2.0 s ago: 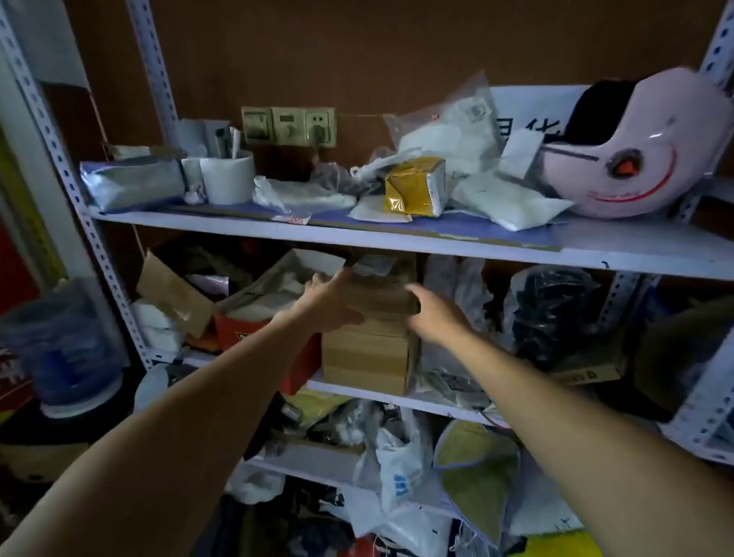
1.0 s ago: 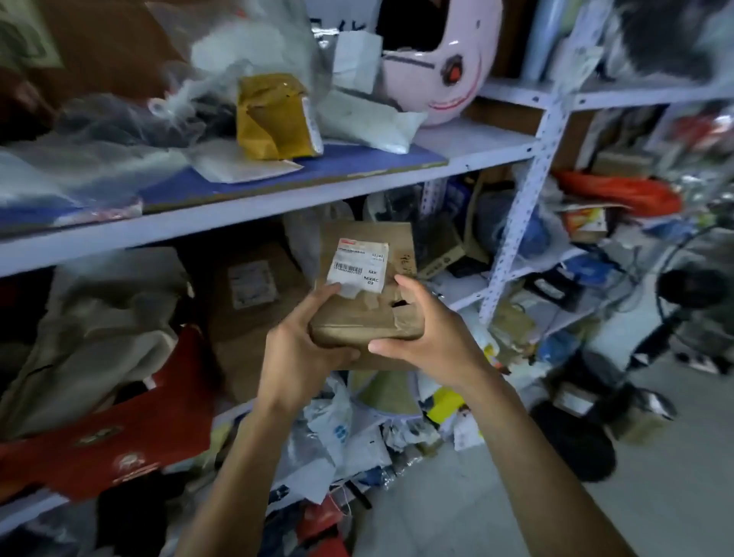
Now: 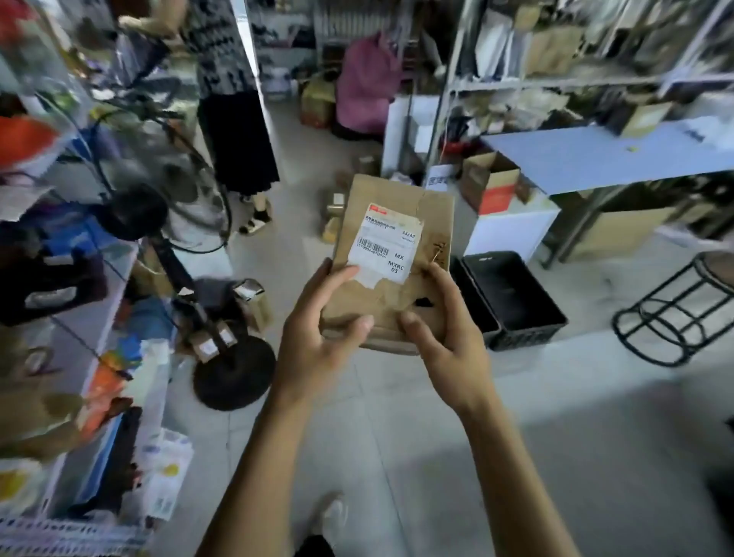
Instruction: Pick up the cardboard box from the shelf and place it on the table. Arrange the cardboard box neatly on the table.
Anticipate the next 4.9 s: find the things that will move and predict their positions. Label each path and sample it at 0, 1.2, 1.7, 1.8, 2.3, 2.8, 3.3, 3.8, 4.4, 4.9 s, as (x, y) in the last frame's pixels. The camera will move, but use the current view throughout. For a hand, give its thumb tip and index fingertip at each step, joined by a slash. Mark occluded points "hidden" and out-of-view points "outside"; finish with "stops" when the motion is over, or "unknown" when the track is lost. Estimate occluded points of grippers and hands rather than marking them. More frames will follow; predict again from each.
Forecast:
small taped cardboard box with white label: (388, 262) outside outside outside outside outside (728, 84) (665, 79) (638, 114) (633, 139)
left hand: (371, 318)/(362, 268) (703, 215)/(723, 189) outside outside outside outside (717, 98)/(716, 82) (662, 91)/(656, 78) (646, 121)/(634, 116) (640, 146)/(632, 138)
right hand: (405, 314)/(426, 262) outside outside outside outside outside (732, 98)/outside (671, 91)/(671, 80) (648, 123)/(641, 115) (647, 143)/(638, 139)

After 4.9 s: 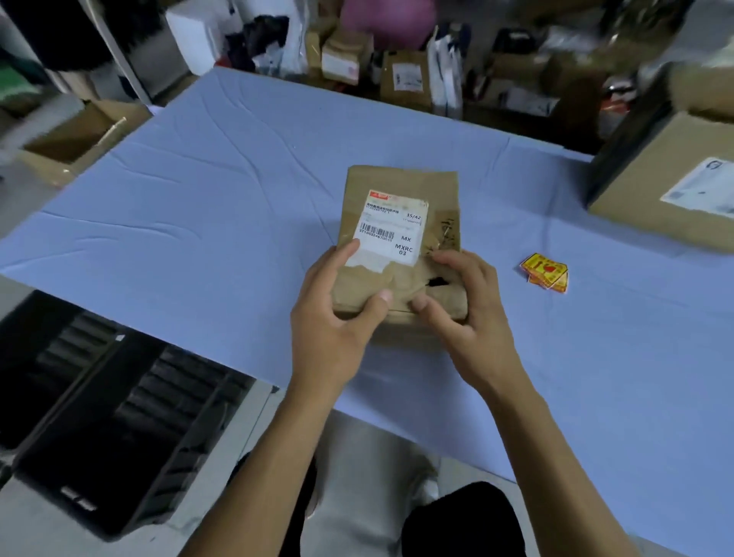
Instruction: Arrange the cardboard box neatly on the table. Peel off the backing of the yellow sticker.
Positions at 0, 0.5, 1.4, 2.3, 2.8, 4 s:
small taped cardboard box with white label: (400, 247) (403, 280) (414, 261) (414, 219) stops
yellow fragile sticker: (545, 272) (545, 272) (545, 272) (545, 272) (545, 272) (449, 312)
left hand: (384, 291)/(360, 240) (386, 300)/(376, 263) (334, 239)/(354, 221) (385, 290)/(398, 226) (539, 293)/(524, 242) (449, 310)/(450, 312)
right hand: (419, 299)/(430, 257) (411, 320)/(431, 279) (425, 298)/(458, 234) (484, 296)/(471, 238) (578, 311)/(587, 297) (463, 314)/(456, 335)

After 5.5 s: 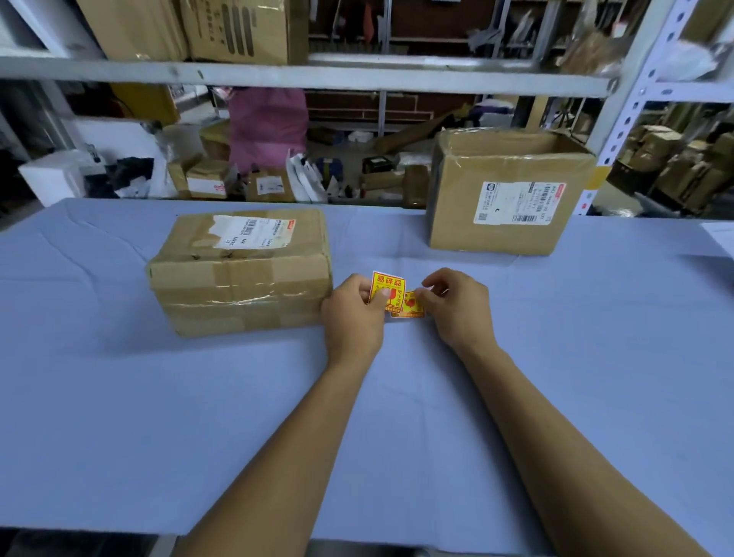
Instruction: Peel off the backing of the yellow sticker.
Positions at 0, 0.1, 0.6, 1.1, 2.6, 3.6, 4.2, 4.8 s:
yellow fragile sticker: (388, 292) (386, 296) (288, 395) (292, 379) (309, 375) (310, 377) (306, 392) (303, 398)
left hand: (383, 288)/(379, 296) (379, 294)/(377, 299) (288, 380)/(281, 390) (289, 377)/(270, 351) (300, 391)/(308, 386) (297, 392)/(307, 397) (294, 387)/(304, 390) (292, 387)/(298, 385)
right hand: (420, 287)/(422, 289) (423, 286)/(419, 301) (324, 371)/(312, 389) (326, 369)/(319, 387) (321, 386)/(306, 402) (316, 390)/(305, 404) (316, 391)/(308, 407) (313, 397)/(310, 392)

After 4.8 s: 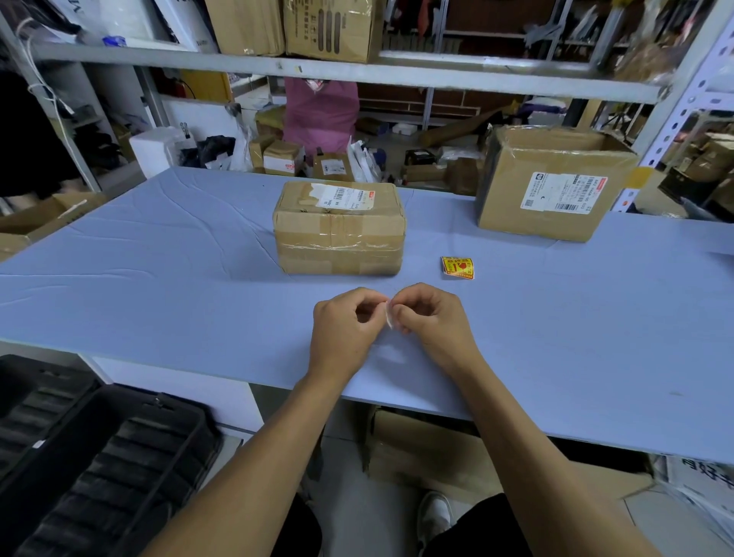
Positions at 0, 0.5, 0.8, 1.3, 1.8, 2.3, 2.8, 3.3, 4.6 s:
left hand: (382, 303)/(386, 302) (398, 305)/(390, 307) (373, 296)/(376, 301) (378, 303)/(381, 302) (366, 296)/(375, 300) (383, 305)/(383, 304) (387, 306)/(397, 296) (378, 302)/(386, 299) (384, 306)/(388, 304)
right hand: (396, 312)/(393, 310) (398, 311)/(399, 310) (397, 311)/(384, 299) (392, 302)/(393, 305) (385, 310)/(382, 323) (392, 308)/(392, 312) (394, 312)/(399, 304) (390, 298)/(381, 316) (397, 305)/(388, 311)

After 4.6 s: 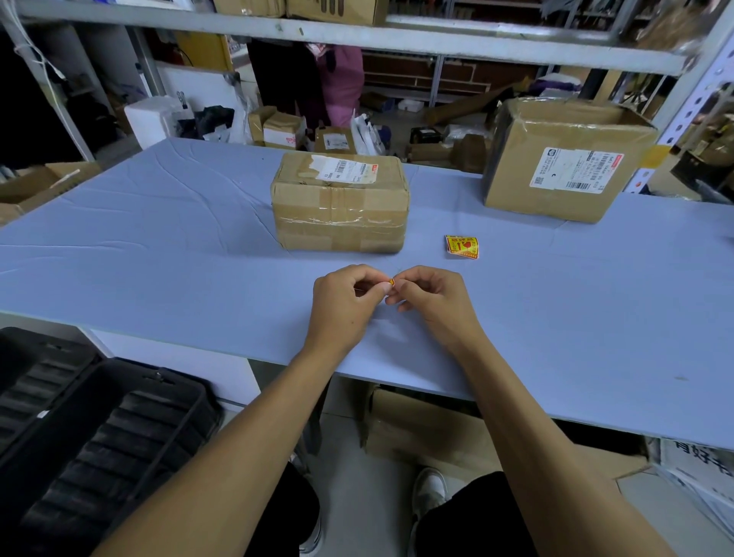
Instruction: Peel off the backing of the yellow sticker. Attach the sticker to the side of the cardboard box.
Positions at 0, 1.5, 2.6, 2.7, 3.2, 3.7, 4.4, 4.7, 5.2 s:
yellow fragile sticker: (390, 283) (379, 280) (389, 278) (388, 278) (398, 279) (396, 286) (393, 243) (390, 239) (390, 236)
white sticker backing paper: hidden (396, 280) hidden hidden hidden hidden (471, 258) stops
left hand: (385, 283)/(389, 281) (363, 279)/(372, 291) (364, 280)/(372, 296) (364, 280)/(372, 295) (374, 270)/(372, 253) (381, 280)/(380, 281) (382, 237)/(379, 235) (379, 232)/(376, 235) (379, 228)/(377, 232)
right hand: (399, 283)/(389, 288) (412, 285)/(403, 289) (412, 291)/(413, 275) (407, 288)/(408, 288) (410, 284)/(415, 287) (414, 283)/(416, 289) (408, 240)/(409, 245) (404, 237)/(408, 241) (403, 232)/(406, 236)

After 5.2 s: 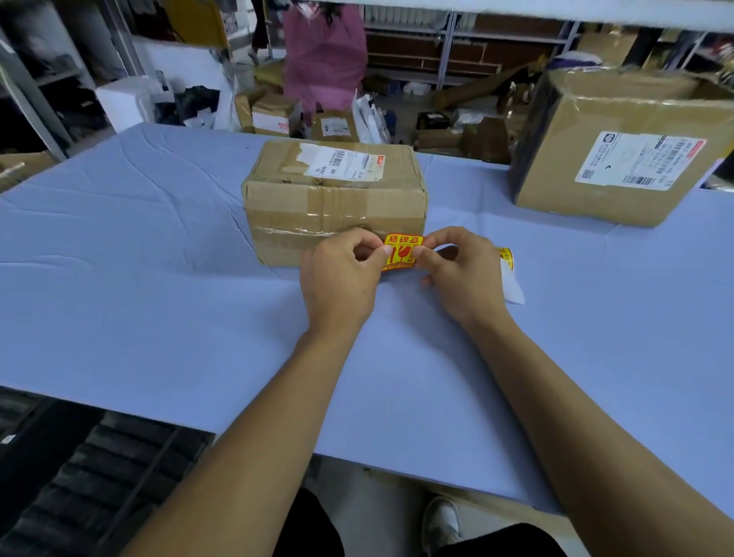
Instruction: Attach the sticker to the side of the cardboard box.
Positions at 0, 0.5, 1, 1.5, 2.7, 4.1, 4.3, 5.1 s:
white sticker backing paper: (513, 286) (513, 286) (513, 286) (513, 286) (513, 286) (513, 286) (513, 286) (518, 318)
left hand: (387, 243)/(384, 247) (383, 238)/(381, 243) (386, 235)/(372, 239) (386, 235)/(354, 217) (396, 252)/(360, 180) (413, 333)/(413, 306) (472, 333)/(463, 327) (514, 317)/(519, 315)
right hand: (418, 246)/(422, 251) (414, 240)/(420, 245) (411, 232)/(419, 241) (404, 235)/(436, 206) (396, 253)/(407, 182) (431, 335)/(416, 303) (528, 344)/(519, 352) (530, 318)/(539, 330)

